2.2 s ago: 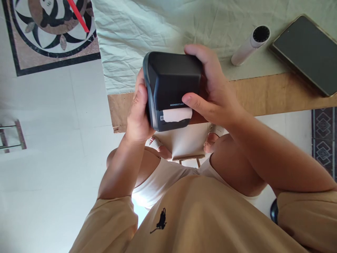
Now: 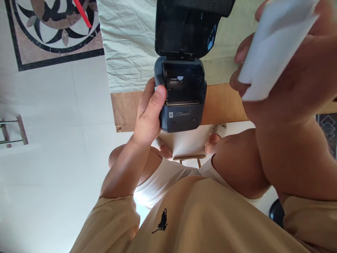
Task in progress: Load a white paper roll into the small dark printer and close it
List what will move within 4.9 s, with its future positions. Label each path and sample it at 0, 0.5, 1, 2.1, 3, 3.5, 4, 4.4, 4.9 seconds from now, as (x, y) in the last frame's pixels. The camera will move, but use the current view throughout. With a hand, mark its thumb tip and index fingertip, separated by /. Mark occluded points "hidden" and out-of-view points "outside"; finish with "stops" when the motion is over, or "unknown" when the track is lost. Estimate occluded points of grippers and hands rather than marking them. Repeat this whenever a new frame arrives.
thick white paper roll with narrow core: (276, 48) (227, 58) (220, 64) stops
thin white paper roll with wide core: (270, 41) (270, 41) (270, 41) (195, 93) (182, 97) (184, 96) hidden hidden hidden
left hand: (151, 87)/(172, 85) (151, 86)/(172, 84) (151, 88)/(173, 86) (155, 87)/(173, 89) (158, 99)/(169, 72) (175, 124)/(163, 64) (173, 127)/(161, 65) (169, 98)/(174, 86) (164, 100)/(173, 82)
right hand: (266, 50)/(237, 37) (216, 73)/(218, 53) (255, 61)/(274, 16) (191, 101)/(186, 85) (187, 111)/(188, 111) (212, 84)/(203, 85) (212, 88)/(235, 108) (188, 98)/(212, 117) (187, 101)/(211, 115)

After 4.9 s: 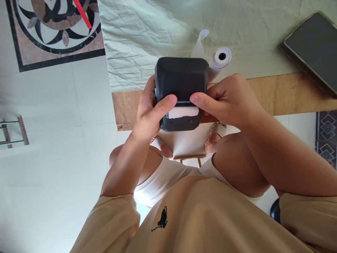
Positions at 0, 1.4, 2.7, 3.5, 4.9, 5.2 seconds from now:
thin white paper roll with wide core: hidden hidden hidden (185, 88) (278, 46) (299, 31)
left hand: (164, 97)/(172, 80) (139, 76)/(168, 70) (143, 74)/(169, 75) (158, 79)/(173, 83) stops
right hand: (186, 98)/(211, 113) (191, 91)/(218, 107) (190, 91)/(215, 108) (221, 70)/(206, 82) (281, 49)/(249, 43) (267, 46)/(282, 45)

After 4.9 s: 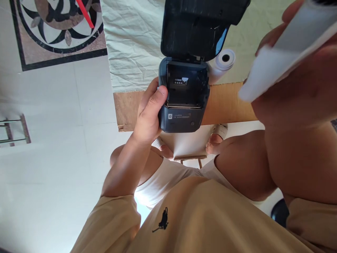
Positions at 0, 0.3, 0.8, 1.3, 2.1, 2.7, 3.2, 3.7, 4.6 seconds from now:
thick white paper roll with narrow core: (222, 64) (222, 64) (222, 64) (223, 62) (225, 73) (224, 71) (225, 71) (213, 79) (188, 96)
thin white paper roll with wide core: (287, 49) (308, 33) (263, 44) (268, 39) stops
left hand: (159, 79)/(177, 83) (160, 80)/(177, 84) (159, 84)/(175, 84) (156, 88)/(174, 87) (156, 87)/(174, 86) (153, 85)/(175, 87) (154, 87)/(173, 88) (153, 86)/(175, 85) (154, 93)/(173, 74)
right hand: (290, 52)/(255, 46) (273, 48)/(288, 47) (245, 65)/(261, 30) (220, 82)/(226, 40) (221, 88)/(213, 64) (217, 86)/(212, 61) (219, 84)/(215, 55) unknown

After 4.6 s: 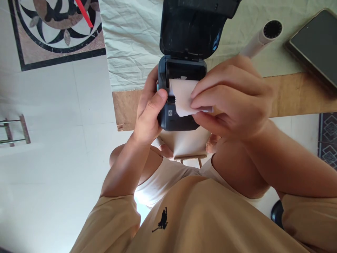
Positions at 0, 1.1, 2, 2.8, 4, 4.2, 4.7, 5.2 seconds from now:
small dark printer: (182, 91) (185, 93) (184, 93) (184, 92) (186, 91) (188, 94) (191, 99) (183, 89)
thick white paper roll with narrow core: (186, 93) hidden hidden hidden (188, 91) (191, 93) (194, 102) (254, 53)
left hand: (152, 90)/(172, 72) (172, 116)/(165, 62) (167, 98)/(173, 75) (138, 76)/(173, 81) (164, 87)/(180, 82) (170, 91)/(182, 85) (171, 100)/(186, 92) (160, 81)/(176, 84)
right hand: (195, 106)/(198, 109) (197, 94)/(198, 64) (186, 107)/(190, 63) (189, 115)/(191, 62) (243, 56)/(233, 54) (210, 84)/(214, 86) (199, 105)/(198, 92) (254, 55)/(222, 59)

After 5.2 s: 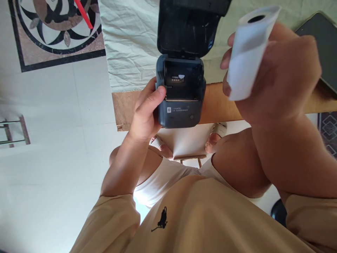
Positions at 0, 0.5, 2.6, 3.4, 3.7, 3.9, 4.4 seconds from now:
thick white paper roll with narrow core: (249, 55) (228, 58) hidden hidden (211, 59) stops
thin white paper roll with wide core: (257, 44) (257, 44) hidden (181, 86) (182, 89) (181, 91) (181, 93)
left hand: (159, 81)/(174, 85) (160, 82)/(171, 86) (158, 85)/(172, 88) (160, 93)/(172, 87) (156, 93)/(170, 88) (157, 91)/(171, 85) (176, 117)/(167, 74)
right hand: (249, 56)/(219, 60) (208, 73)/(217, 59) unknown

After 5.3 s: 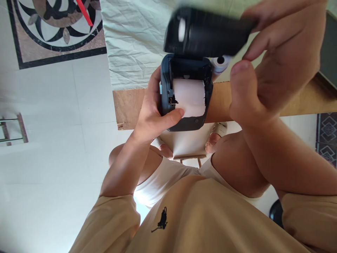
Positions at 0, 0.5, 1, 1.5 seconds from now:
left hand: (179, 122)/(171, 71) (178, 123)/(171, 74) (178, 123)/(169, 71) (173, 104)/(177, 80)
right hand: (242, 66)/(239, 71) (217, 89)/(243, 103) (208, 89)/(242, 109) (200, 94)/(221, 113)

